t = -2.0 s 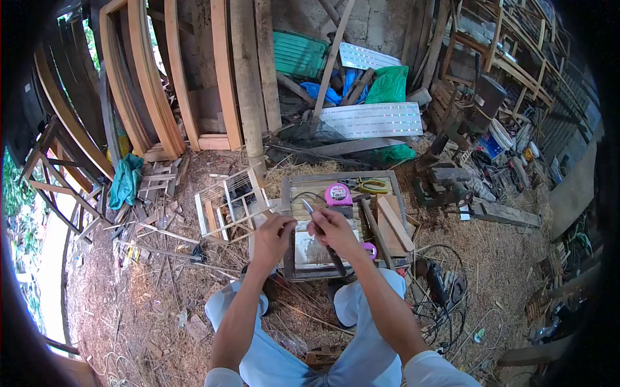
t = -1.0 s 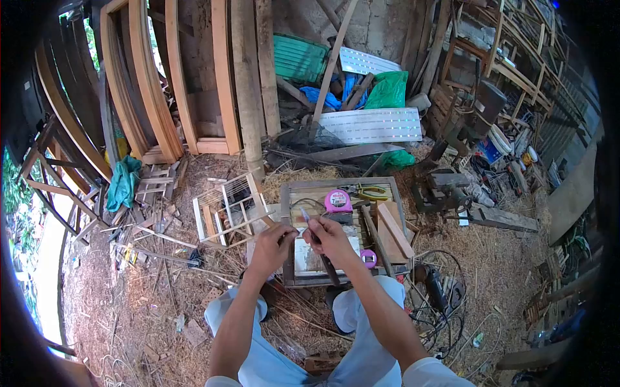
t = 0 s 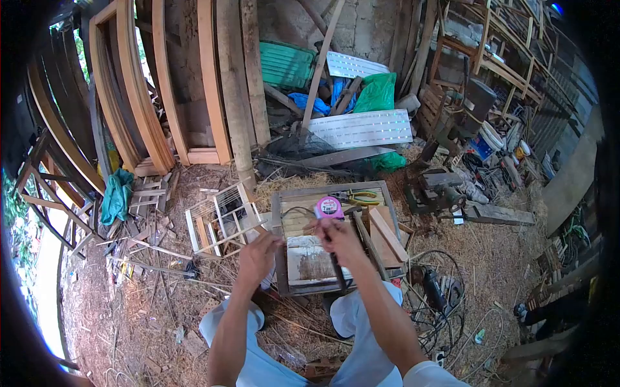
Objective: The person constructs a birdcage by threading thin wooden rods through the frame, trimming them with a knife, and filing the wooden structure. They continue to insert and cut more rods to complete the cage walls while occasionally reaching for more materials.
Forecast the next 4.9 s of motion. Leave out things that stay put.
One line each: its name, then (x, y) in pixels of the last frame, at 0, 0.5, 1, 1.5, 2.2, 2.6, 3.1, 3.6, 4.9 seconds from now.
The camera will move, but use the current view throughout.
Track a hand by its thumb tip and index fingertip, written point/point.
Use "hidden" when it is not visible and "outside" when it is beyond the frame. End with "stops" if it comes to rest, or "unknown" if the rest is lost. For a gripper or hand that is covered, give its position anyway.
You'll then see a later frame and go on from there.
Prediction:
wooden birdcage frame: (224, 221) (224, 221) (224, 221) (224, 221) (224, 221) (224, 221) (224, 221) (212, 210) (313, 182)
knife with a long dark handle: (332, 253) (379, 240) (331, 241) (329, 250) (364, 232) (359, 232) stops
thin wooden rod: (295, 235) (290, 233) (285, 231) (269, 237) (263, 236) (259, 238) (237, 211) (246, 191) (346, 186)
left hand: (277, 241)/(277, 238) (234, 243)/(235, 241) (273, 226)/(275, 225) (244, 219)/(245, 218) (197, 226)/(199, 226) (208, 217)/(211, 219) (229, 227)/(217, 225) (203, 209)/(208, 215) (306, 227)/(302, 216)
right hand: (323, 217)/(313, 222) (383, 200)/(373, 204) (310, 232)/(308, 229) (307, 247)/(308, 243) (360, 214)/(363, 212) (306, 249)/(299, 251) (302, 249)/(292, 242) (319, 238)/(311, 229) (371, 218)/(368, 208)

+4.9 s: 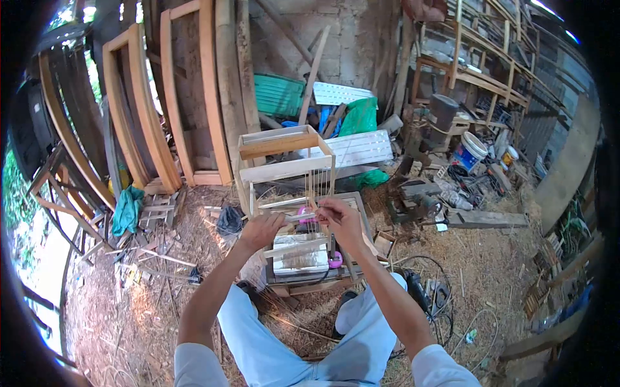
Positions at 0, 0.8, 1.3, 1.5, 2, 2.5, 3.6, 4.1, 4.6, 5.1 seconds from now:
wooden birdcage frame: (288, 189) (275, 201) stops
thin wooden rod: (308, 189) (285, 199) (274, 183) (268, 185) (262, 183) (271, 185) (271, 172) (275, 183) (272, 197) (275, 204)
left hand: (283, 222)/(280, 213) (288, 230)/(284, 222) (289, 225)/(286, 219) (289, 223)/(287, 218) (287, 219)/(287, 217) (291, 223)/(290, 220) (296, 226)/(292, 224) (291, 225)/(287, 220) (300, 238)/(298, 234) (302, 246)/(302, 244)
right hand: (324, 209)/(321, 202) (301, 219)/(302, 214) (288, 218)/(288, 214) (303, 218)/(303, 212) (328, 238)/(327, 230) (331, 238)/(327, 231) stops

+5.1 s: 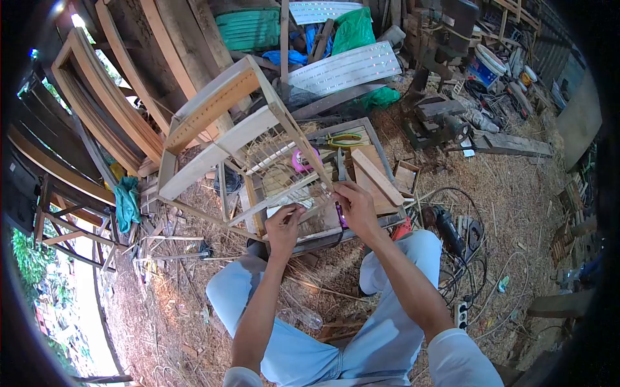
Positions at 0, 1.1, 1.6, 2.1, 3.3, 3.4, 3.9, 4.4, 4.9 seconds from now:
wooden birdcage frame: (247, 153) (248, 152) (248, 151) (247, 152) (214, 157) (209, 155) (247, 197) (249, 208) (256, 200)
thin wooden rod: (254, 160) (256, 159) (257, 158) (255, 161) (128, 122) (139, 142) (194, 199) (219, 200) (236, 196)
left hand: (301, 209)/(301, 206) (303, 206)/(302, 205) (303, 206)/(302, 204) (302, 208)/(302, 206) (121, 124)/(118, 125) (102, 131)/(106, 139) (156, 195)/(167, 201) (174, 214)/(183, 219) (179, 215)/(187, 222)
right hand: (342, 194)/(334, 183) (340, 193)/(333, 183) (338, 193)/(335, 184) (339, 193)/(334, 185) (325, 146)/(341, 123) (337, 133)/(376, 104) (339, 102)/(385, 67) (328, 120)/(354, 88) (332, 159)/(330, 159)

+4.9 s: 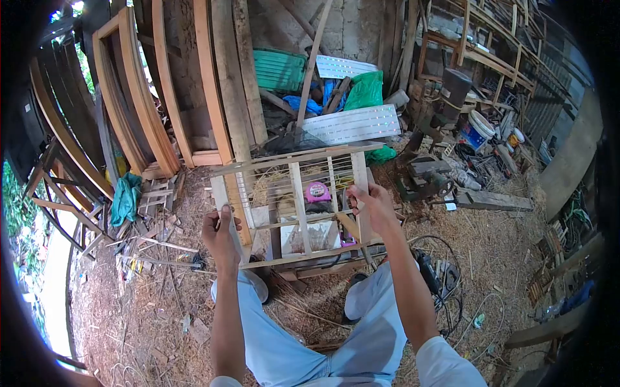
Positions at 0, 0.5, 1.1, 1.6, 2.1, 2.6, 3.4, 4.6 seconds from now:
wooden birdcage frame: (294, 205) (293, 207) (292, 207) (291, 208) (289, 199) (288, 196) (289, 197) (275, 203)
thin wooden rod: (276, 201) (274, 202) (274, 202) (267, 203) (266, 190) (262, 194) (260, 205) (245, 207)
left hand: (224, 205)/(227, 214) (223, 205)/(227, 213) (222, 210)/(225, 212) (221, 212)/(226, 215) (220, 196)/(222, 197) (219, 200)/(221, 202) (218, 210)/(218, 208) (225, 211)/(225, 212)
right hand: (354, 184)/(350, 186) (347, 182)/(345, 184) (347, 183)/(346, 186) (349, 185)/(347, 189) (347, 175)/(345, 173) (350, 178)/(349, 171) (352, 185)/(352, 177) (233, 211)/(230, 207)

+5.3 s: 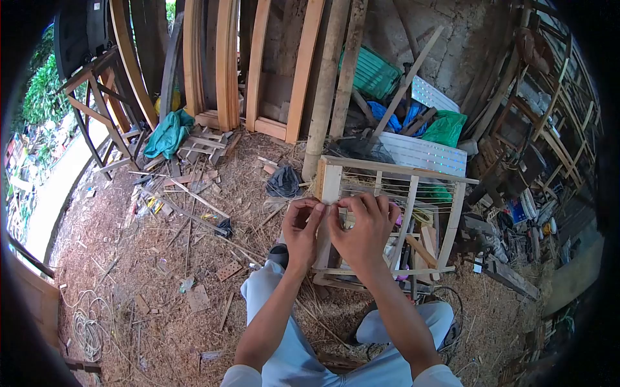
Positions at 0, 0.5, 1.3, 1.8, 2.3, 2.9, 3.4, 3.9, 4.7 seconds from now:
thin wooden rod: (351, 208) (356, 209) (362, 208) (364, 206) (365, 207) (372, 207) (381, 213) (389, 218) (392, 221)
left hand: (319, 204)/(317, 201) (315, 203)/(318, 202) (326, 204)/(324, 195) (320, 198)/(321, 195) (316, 198)/(324, 201) (318, 201)/(314, 193) (335, 207)/(327, 193) (337, 211)/(335, 204) (340, 212)/(333, 199)
right hand: (339, 207)/(346, 206) (340, 207)/(346, 207) (342, 201)/(347, 201) (344, 200)/(346, 197) (343, 208)/(342, 204) (347, 211)/(347, 208) (354, 211)/(359, 207) (353, 210)/(361, 209) (362, 210)/(369, 207)

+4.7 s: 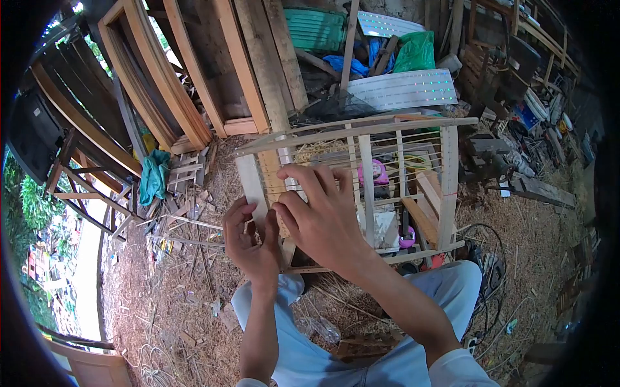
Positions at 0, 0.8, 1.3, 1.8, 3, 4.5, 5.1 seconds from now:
wooden birdcage frame: (353, 193) (353, 189) (353, 190) (357, 194) (359, 198) (360, 202) (359, 208)
thin wooden rod: (339, 202) (346, 202) (346, 201) (349, 200) (357, 195) (359, 178) (358, 186)
left hand: (272, 213)/(253, 203) (267, 218)/(251, 203) (270, 214)/(252, 201) (273, 218)/(254, 202) (272, 213)/(257, 202) (281, 183)/(274, 180) (258, 183)/(254, 177)
right hand: (284, 208)/(292, 200) (289, 216)/(295, 207) (292, 214)/(297, 207) (291, 210)/(298, 202) (306, 209)/(301, 195) (433, 183)/(437, 179) (439, 188)/(450, 170)

